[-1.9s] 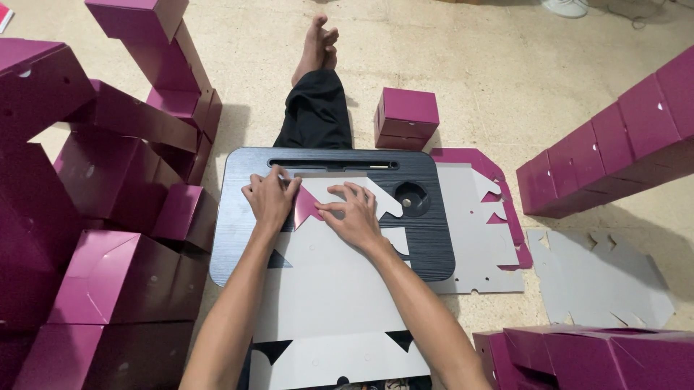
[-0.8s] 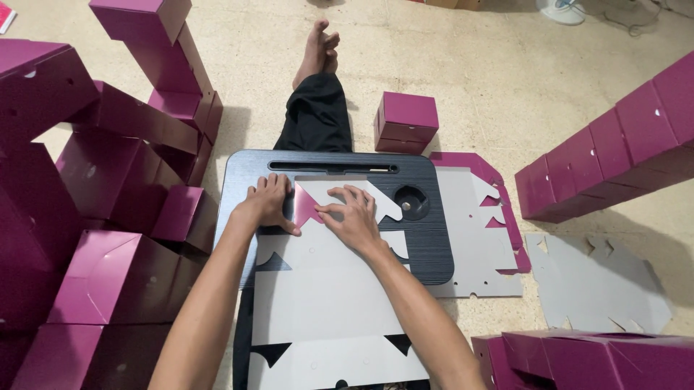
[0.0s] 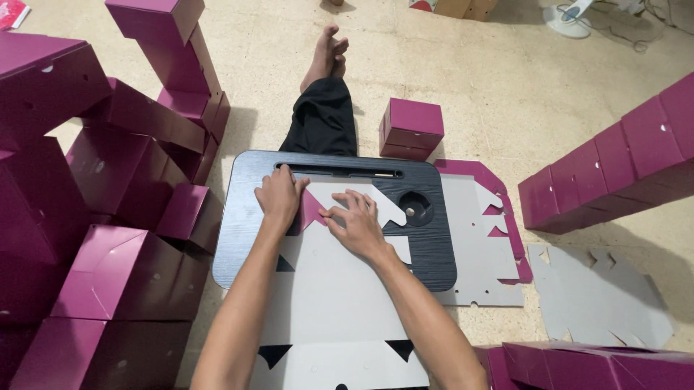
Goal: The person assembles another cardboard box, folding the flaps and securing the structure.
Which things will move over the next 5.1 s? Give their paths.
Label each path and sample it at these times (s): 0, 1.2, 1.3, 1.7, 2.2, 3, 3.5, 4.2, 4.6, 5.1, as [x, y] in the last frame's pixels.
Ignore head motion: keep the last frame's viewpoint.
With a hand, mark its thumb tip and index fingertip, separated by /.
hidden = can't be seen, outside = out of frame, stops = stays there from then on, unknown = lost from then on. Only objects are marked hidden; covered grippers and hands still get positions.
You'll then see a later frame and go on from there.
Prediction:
magenta and white cardboard box blank: [338, 288] [337, 289] [338, 288] [337, 288] [338, 288] [341, 287] [336, 261] [345, 252] [342, 256] [347, 263]
left hand: [307, 180]/[291, 183] [303, 200]/[284, 181] [302, 190]/[281, 174] [305, 187]/[285, 172] [308, 233]/[276, 204] [299, 213]/[294, 184] [292, 193]/[295, 184] [278, 223]/[304, 216] [326, 229]/[339, 218] [338, 266]/[343, 245]
right hand: [324, 220]/[325, 219] [325, 221]/[323, 219] [325, 220]/[323, 219] [326, 220]/[324, 219] [328, 219]/[325, 218] [377, 222]/[396, 207] [411, 193]/[404, 182] [401, 223]/[389, 230] [405, 224]/[392, 223] [400, 233]/[391, 241]

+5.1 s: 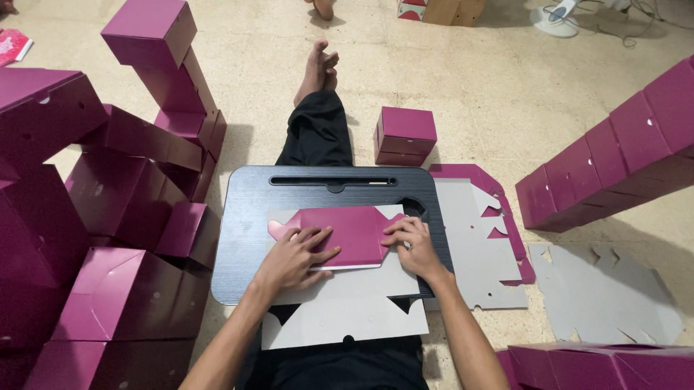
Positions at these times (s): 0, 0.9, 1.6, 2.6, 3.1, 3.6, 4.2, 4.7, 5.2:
magenta and white cardboard box blank: [343, 271] [333, 270] stops
left hand: [334, 274]/[339, 253] [347, 253]/[359, 235] [353, 257]/[363, 236] [351, 257]/[363, 238] [354, 258]/[352, 254] [354, 261]/[356, 245] [353, 261]/[362, 242] [355, 264]/[361, 249] [354, 263]/[355, 247]
right hand: [395, 239]/[386, 247] [388, 237]/[376, 240] [365, 208]/[370, 177] [335, 207]/[347, 173] [297, 207]/[312, 175] [295, 208]/[312, 174] [361, 210]/[373, 177] [305, 212]/[321, 174] [289, 211]/[307, 176]

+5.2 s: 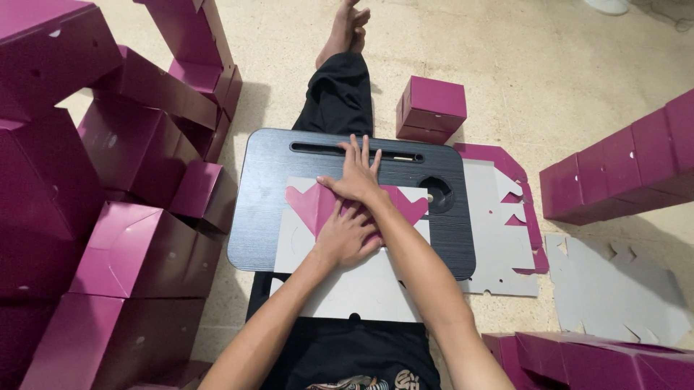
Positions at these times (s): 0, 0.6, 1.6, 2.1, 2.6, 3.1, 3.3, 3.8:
left hand: [384, 241]/[384, 225] [385, 241]/[390, 216] [384, 245]/[378, 231] [386, 242]/[386, 221] [387, 243]/[389, 220] [366, 216]/[351, 186] [351, 257]/[351, 194] [345, 248]/[346, 187]
right hand: [318, 181]/[338, 146] [379, 187]/[401, 151] [315, 180]/[331, 138] [355, 186]/[371, 141] [392, 189]/[406, 153] [402, 199]/[402, 163] [420, 228]/[423, 218] [395, 257]/[401, 242]

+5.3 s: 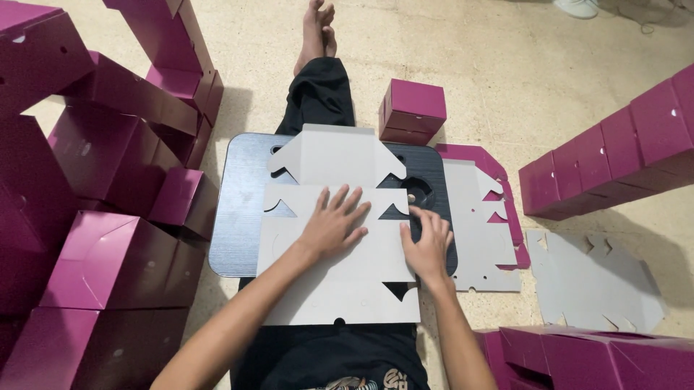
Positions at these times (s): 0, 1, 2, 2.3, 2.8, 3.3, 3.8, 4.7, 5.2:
left hand: [368, 230]/[371, 205] [351, 203]/[354, 181] [362, 212]/[360, 190] [361, 212]/[360, 190] [362, 214]/[362, 193] [361, 215]/[362, 193] [360, 216]/[361, 195] [350, 199]/[350, 184] [279, 195]/[263, 198]
right hand: [403, 224]/[409, 211] [358, 230]/[362, 205] [378, 208]/[398, 174] [377, 216]/[398, 183] [377, 208]/[403, 180] [376, 191]/[400, 164] [377, 221]/[400, 189] [342, 217]/[348, 191] [343, 214]/[350, 189]

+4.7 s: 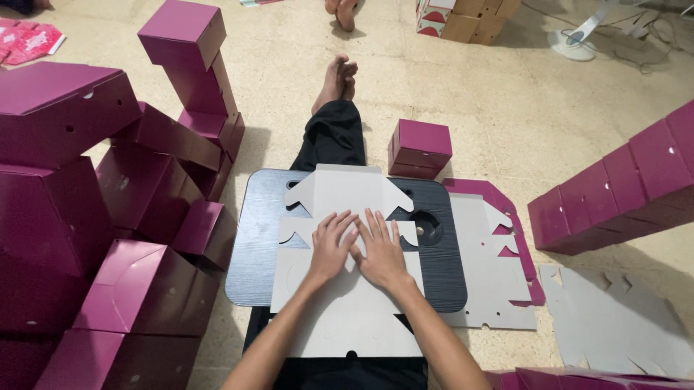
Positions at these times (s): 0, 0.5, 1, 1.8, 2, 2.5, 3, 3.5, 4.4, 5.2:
left hand: [356, 228]/[356, 214] [289, 223]/[274, 227] [319, 228]/[327, 219] [321, 228]/[325, 223] [321, 220]/[321, 217] [321, 236]/[320, 225] [322, 226]/[318, 222] [321, 237]/[320, 226] [321, 239]/[321, 224] [326, 239]/[322, 220]
right hand: [349, 245]/[355, 220] [350, 243]/[357, 219] [350, 243]/[356, 219] [340, 240]/[346, 222] [340, 241]/[346, 222] [341, 240]/[347, 224] [341, 239]/[348, 225] [351, 223]/[367, 198] [337, 243]/[340, 220] [338, 241]/[348, 226]

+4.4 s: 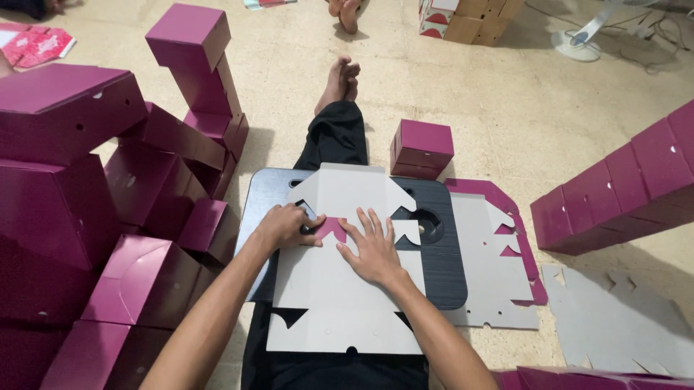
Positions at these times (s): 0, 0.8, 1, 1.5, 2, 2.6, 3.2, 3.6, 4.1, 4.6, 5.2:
left hand: [320, 240]/[320, 225] [326, 240]/[321, 221] [330, 240]/[322, 217] [312, 232]/[309, 212] [311, 231]/[312, 221] [311, 231]/[312, 221] [311, 230]/[312, 221] [307, 234]/[311, 221] [360, 275]/[365, 248] [381, 292]/[387, 265] [378, 286]/[378, 253]
right hand: [336, 244]/[339, 221] [337, 242]/[347, 227] [337, 243]/[348, 226] [340, 242]/[349, 222] [342, 245]/[350, 224] [341, 245]/[350, 225] [341, 244]/[350, 224] [338, 244]/[347, 225] [394, 285]/[422, 269] [394, 279]/[393, 264] [382, 258]/[393, 243]

